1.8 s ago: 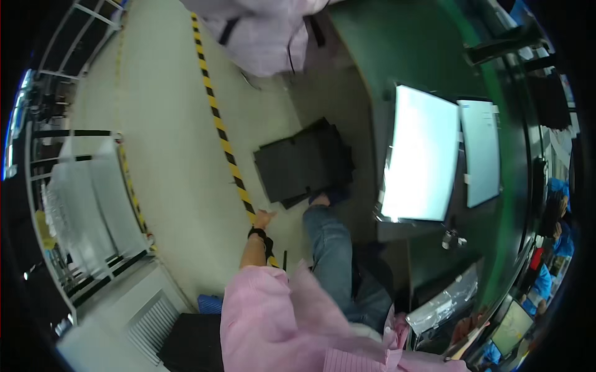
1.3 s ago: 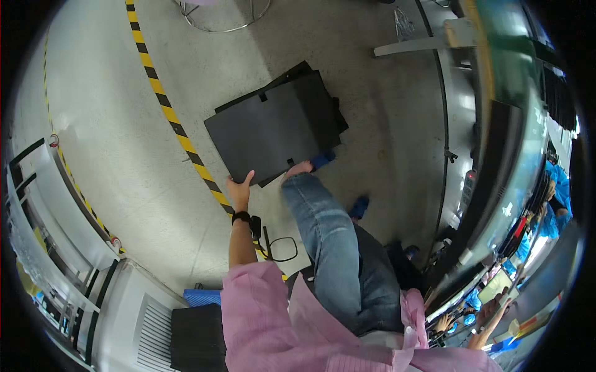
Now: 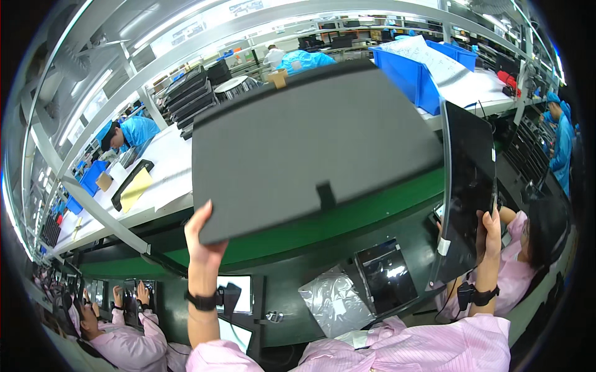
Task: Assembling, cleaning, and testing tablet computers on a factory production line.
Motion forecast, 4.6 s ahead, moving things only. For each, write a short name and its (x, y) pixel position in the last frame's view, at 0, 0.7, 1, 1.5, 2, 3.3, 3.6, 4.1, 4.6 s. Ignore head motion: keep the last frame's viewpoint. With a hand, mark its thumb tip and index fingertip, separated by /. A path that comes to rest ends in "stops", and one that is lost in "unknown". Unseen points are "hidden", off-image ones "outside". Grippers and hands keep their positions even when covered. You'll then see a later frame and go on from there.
black foam tray: (312, 149) (326, 139) (362, 146) (350, 146) (348, 83) (351, 103) (341, 126) (341, 126) hidden
black tablet in clear film: (468, 191) (355, 91) (338, 109) (337, 114) hidden (341, 74) (340, 109) hidden hidden
black tablet with small red sticker: hidden hidden hidden hidden hidden (202, 97) (206, 198) (294, 323) (306, 350)
left hand: (204, 203)/(215, 196) (419, 157)/(414, 156) (324, 157)/(345, 158) (301, 138)/(327, 139) (337, 79)/(340, 117) (146, 135)/(150, 131) (172, 266)/(176, 257) (250, 364)/(270, 366) (291, 298)/(327, 268)
right hand: (486, 214)/(481, 196) (378, 51)/(374, 57) (335, 85)/(347, 92) (346, 94)/(338, 85) (388, 101)/(376, 74) (370, 100)/(347, 82) (327, 203)/(292, 160) (315, 334)/(321, 290) (314, 277)/(303, 289)

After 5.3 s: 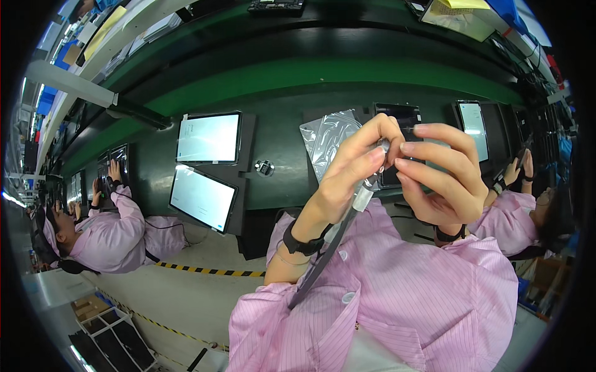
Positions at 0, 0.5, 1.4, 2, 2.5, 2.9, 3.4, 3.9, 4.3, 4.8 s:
black tablet with small red sticker: (343, 223) (343, 218) (355, 213) (354, 217) (352, 214) (351, 211) (351, 214) (350, 219) (355, 225) (364, 233)
left hand: (378, 153)/(394, 154) (378, 142)/(367, 110) (402, 131)/(392, 106) (399, 131)/(392, 110) (397, 133)/(393, 107) (397, 166)/(389, 110) (400, 159)/(388, 112) (405, 163)/(405, 118) (418, 167)/(412, 127) (429, 184)/(426, 138)
right hand: (400, 166)/(405, 159) (391, 170)/(392, 155) (414, 152)/(420, 157) (414, 160)/(413, 153) (418, 162)/(411, 152) (451, 123)/(439, 114) (427, 167)/(422, 142) (423, 162)/(429, 147) (437, 164)/(441, 150) (449, 166)/(449, 168)

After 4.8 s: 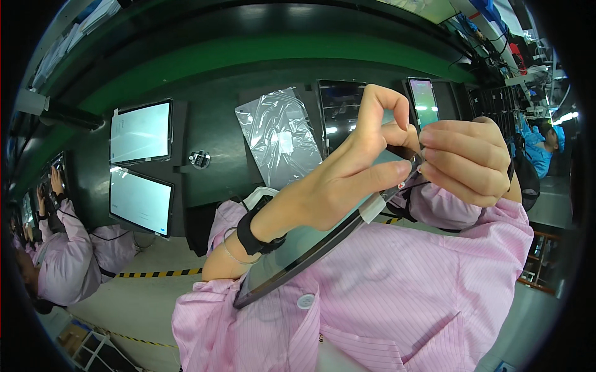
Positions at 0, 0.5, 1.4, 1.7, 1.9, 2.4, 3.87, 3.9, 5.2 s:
black tablet with small red sticker: (328, 237) (323, 238) (220, 124) (222, 126) (220, 129) (222, 125) (322, 58) (325, 57) hidden
left hand: (406, 174)/(398, 119) (404, 170)/(398, 118) (245, 114)/(206, 79) (246, 121)/(207, 78) (241, 121)/(197, 83) (242, 120)/(201, 82) (313, 51)/outside (310, 59)/outside unknown
right hand: (423, 150)/(426, 154) (416, 151)/(424, 158) (253, 193)/(236, 136) (257, 187)/(243, 134) (256, 188)/(241, 138) (257, 184)/(241, 133) (350, 75)/(339, 47) (364, 67)/(349, 44) unknown

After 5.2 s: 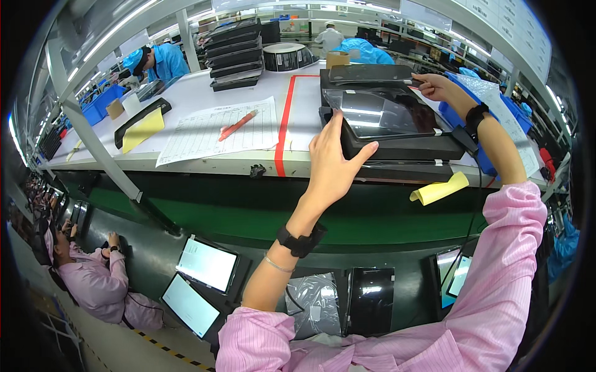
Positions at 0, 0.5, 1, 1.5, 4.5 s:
black foam tray: (396, 142) (390, 143) (389, 136) (353, 118) hidden
black tablet in clear film: (382, 112) (382, 112) (392, 107) (376, 97) hidden
black tablet with small red sticker: (371, 74) (388, 63) (436, 71) (414, 69) hidden
left hand: (374, 147)/(336, 113) (320, 83)/(307, 90) (329, 72)/(334, 77) (275, 72)/(291, 68) outside
right hand: (414, 72)/(420, 77) (429, 58)/(432, 62) (469, 73)/(464, 82) (441, 69)/(441, 77) outside

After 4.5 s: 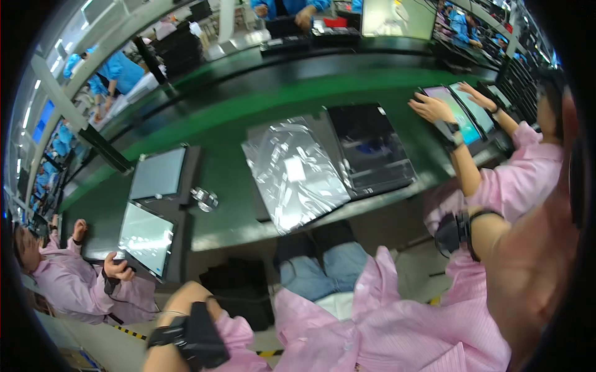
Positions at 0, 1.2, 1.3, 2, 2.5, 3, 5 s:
black tablet in clear film: (369, 147) (382, 140) (380, 136) (321, 193) (304, 204) (410, 209) (342, 293)
right hand: (557, 200)/(532, 149) (408, 141)/(413, 122) (412, 134)/(415, 116) (354, 208)/(361, 184) (352, 190)/(348, 185) (339, 166)/(345, 211) (401, 210)/(390, 243)

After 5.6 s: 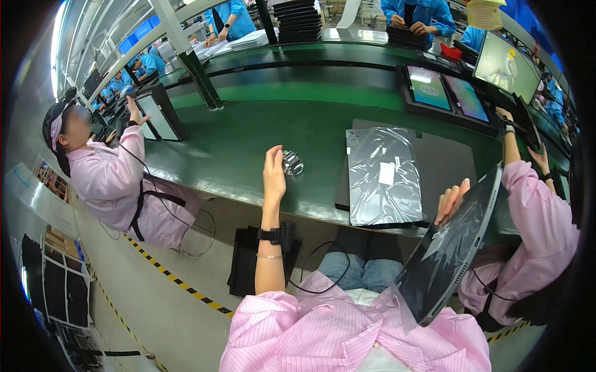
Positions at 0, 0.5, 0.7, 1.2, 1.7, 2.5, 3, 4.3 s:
black tablet in clear film: (451, 246) (434, 236) (430, 191) (398, 186) (398, 186) (393, 185) (400, 184) (363, 187)
left hand: (280, 153)/(282, 147) (286, 151)/(286, 147) (283, 151)/(280, 146) (398, 267)/(392, 248) (401, 250)/(396, 231) (405, 261)/(402, 206) (379, 255)/(354, 184) (265, 108)/(300, 132)
right hand: (462, 189)/(445, 203) (456, 183)/(439, 199) (451, 172)/(435, 197) (425, 184)/(409, 189) (417, 185)/(398, 188) (414, 190)/(399, 191) (427, 179)/(407, 183) (412, 252)/(429, 225)

